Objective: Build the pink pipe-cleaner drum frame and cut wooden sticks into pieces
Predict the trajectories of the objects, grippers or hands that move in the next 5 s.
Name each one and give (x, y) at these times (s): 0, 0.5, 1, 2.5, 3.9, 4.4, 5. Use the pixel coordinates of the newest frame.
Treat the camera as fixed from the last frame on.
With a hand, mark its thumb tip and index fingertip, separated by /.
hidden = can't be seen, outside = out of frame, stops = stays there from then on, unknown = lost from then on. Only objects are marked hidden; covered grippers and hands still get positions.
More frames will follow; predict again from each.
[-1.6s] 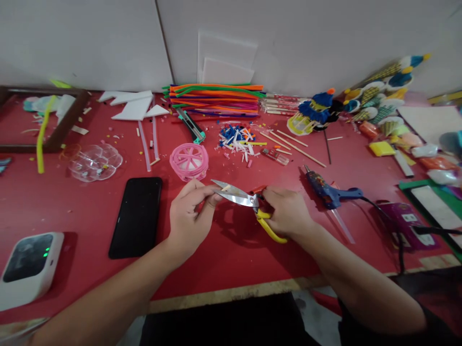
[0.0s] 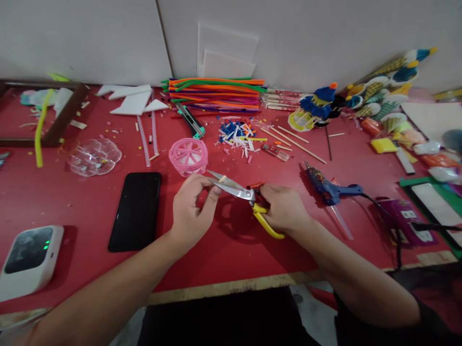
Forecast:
scissors with yellow and red handles: (252, 195) (251, 194) (252, 195) (252, 194) (261, 188) (249, 195) (250, 196)
short wooden stick piece: (221, 181) (220, 182) (224, 185) (221, 186) (206, 175) (226, 187) (229, 188)
left hand: (216, 189)/(219, 191) (214, 189)/(219, 192) (215, 191)/(223, 194) (214, 191)/(220, 193) (206, 181)/(211, 186) (220, 191)/(228, 192) (220, 194)/(230, 197)
right hand: (252, 205)/(258, 203) (251, 201)/(258, 199) (254, 202)/(258, 200) (256, 199)/(260, 200) (251, 195)/(260, 191) (245, 208)/(255, 198) (248, 207)/(256, 200)

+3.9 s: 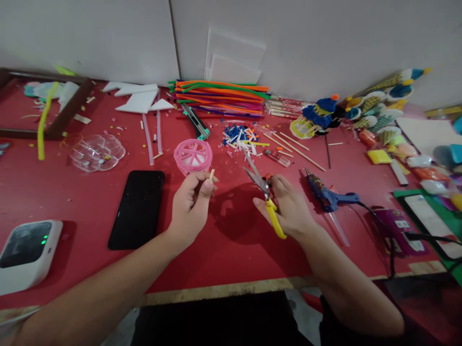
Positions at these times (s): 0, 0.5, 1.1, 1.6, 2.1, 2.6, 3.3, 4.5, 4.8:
scissors with yellow and red handles: (266, 191) (253, 197) (254, 198) (254, 194) (301, 185) (272, 177) (269, 203) (267, 201) (274, 208)
short wooden stick piece: (212, 176) (231, 188) (233, 190) (231, 181) (240, 157) hidden hidden hidden hidden
long wooden stick: (300, 153) (300, 153) (300, 153) (300, 153) (300, 153) (300, 153) (297, 150) (213, 205) (213, 209)
left hand: (212, 182)/(215, 186) (225, 192)/(232, 193) (224, 195)/(234, 199) (225, 189)/(226, 190) (237, 163)/(238, 165) (235, 151)/(246, 128) (228, 199)/(243, 196) (222, 179)/(230, 177) (227, 184)/(224, 188)
right hand: (254, 197)/(262, 195) (247, 210)/(257, 201) (249, 209)/(257, 203) (248, 203)/(256, 194) (272, 177)/(286, 194) (264, 182)/(275, 191) (303, 158)/(297, 154) (289, 219)/(277, 205) (283, 221)/(290, 221)

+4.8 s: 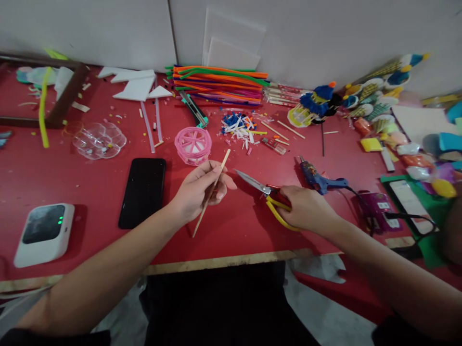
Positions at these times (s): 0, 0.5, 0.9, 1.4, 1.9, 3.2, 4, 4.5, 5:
scissors with yellow and red handles: (268, 193) (269, 203) (265, 201) (263, 200) (262, 203) (286, 202) (289, 194) (292, 190) (272, 195)
long wooden stick: (212, 193) (212, 202) (210, 205) (207, 206) (208, 209) (227, 201) (230, 184) (231, 186) (200, 168)
left hand: (224, 168)/(221, 173) (230, 174)/(229, 179) (230, 179)/(230, 183) (227, 181)/(226, 183) (231, 187)/(227, 189) (264, 211)/(232, 219) (260, 182)/(236, 206) (258, 182)/(248, 200) (220, 156)/(223, 163)
right hand: (275, 205)/(282, 204) (263, 215)/(277, 223) (258, 214)/(273, 220) (255, 211)/(271, 219) (267, 212)/(274, 222) (292, 202)/(294, 200) (290, 204)/(286, 199) (293, 198)/(295, 200) (273, 207)/(286, 206)

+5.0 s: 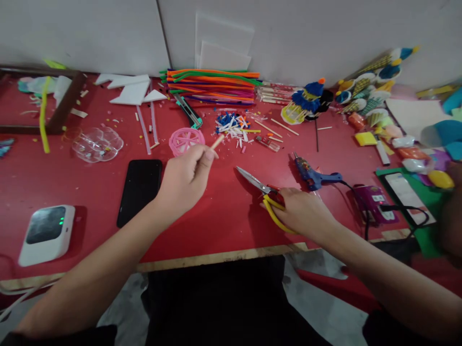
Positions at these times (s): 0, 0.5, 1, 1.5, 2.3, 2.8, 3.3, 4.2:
scissors with yellow and red handles: (266, 191) (270, 203) stops
long wooden stick: (193, 167) (186, 185) (188, 189) (186, 190) (189, 192) (185, 182) (200, 188) (229, 215)
small wooden stick tip: hidden hidden hidden hidden hidden hidden (232, 166) (227, 181)
left hand: (210, 155)/(215, 161) (214, 180)/(214, 181) (212, 183)/(216, 183) (212, 188)/(216, 187) (213, 189)/(217, 187) (212, 186)/(215, 191) (197, 156)/(203, 156) (233, 185)/(230, 184)
right hand: (268, 204)/(281, 202) (234, 178)/(228, 180) (235, 181)/(227, 183) (235, 189)/(227, 190) (232, 188)/(226, 188) (230, 186)/(220, 192) (231, 169)/(228, 159) (227, 178)/(225, 175)

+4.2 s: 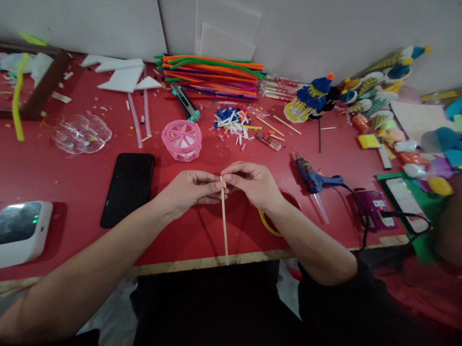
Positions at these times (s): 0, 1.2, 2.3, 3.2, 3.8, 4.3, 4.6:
long wooden stick: (224, 219) (227, 220) (223, 168) (262, 161) (255, 157) (227, 149) (227, 157)
small wooden stick tip: (224, 181) (221, 181) (229, 198) hidden hidden hidden hidden
left hand: (231, 187)/(227, 185) (229, 189)/(223, 189) (220, 190)/(236, 194) (226, 191)/(234, 189) (230, 195)/(223, 190) (230, 195)/(219, 192) (228, 194)/(219, 189)
right hand: (223, 178)/(222, 174) (223, 191)/(213, 175) (233, 194)/(224, 191) (230, 188)/(231, 182) (223, 195)/(234, 176) (225, 195)/(225, 190) (222, 194)/(224, 192)

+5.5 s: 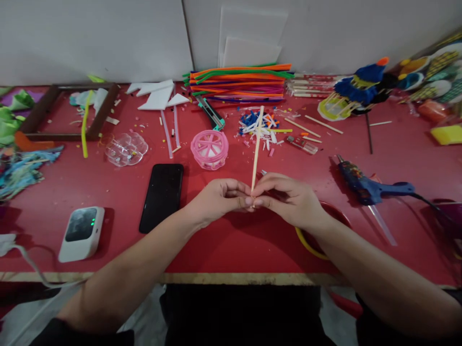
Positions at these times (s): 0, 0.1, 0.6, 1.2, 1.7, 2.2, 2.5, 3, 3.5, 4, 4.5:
long wooden stick: (257, 154) (251, 152) (268, 144) (226, 140) (244, 151) (250, 149) (246, 147) (237, 152) (238, 151) (242, 147) (238, 150)
left hand: (262, 206)/(252, 200) (264, 205)/(251, 198) (263, 202)/(256, 196) (253, 184)/(244, 184) (257, 195)/(243, 185) (259, 204)/(242, 192) (260, 204)/(243, 193) (260, 202)/(244, 196) (260, 202)/(243, 195) (258, 196)/(236, 188) (259, 196)/(236, 188)
right hand: (253, 202)/(251, 200) (254, 202)/(251, 198) (256, 202)/(250, 199) (253, 206)/(247, 184) (251, 202)/(242, 189) (252, 205)/(244, 197) (253, 202)/(243, 196) (253, 201)/(241, 186) (252, 200)/(242, 182) (252, 200)/(248, 184) (255, 201)/(246, 191)

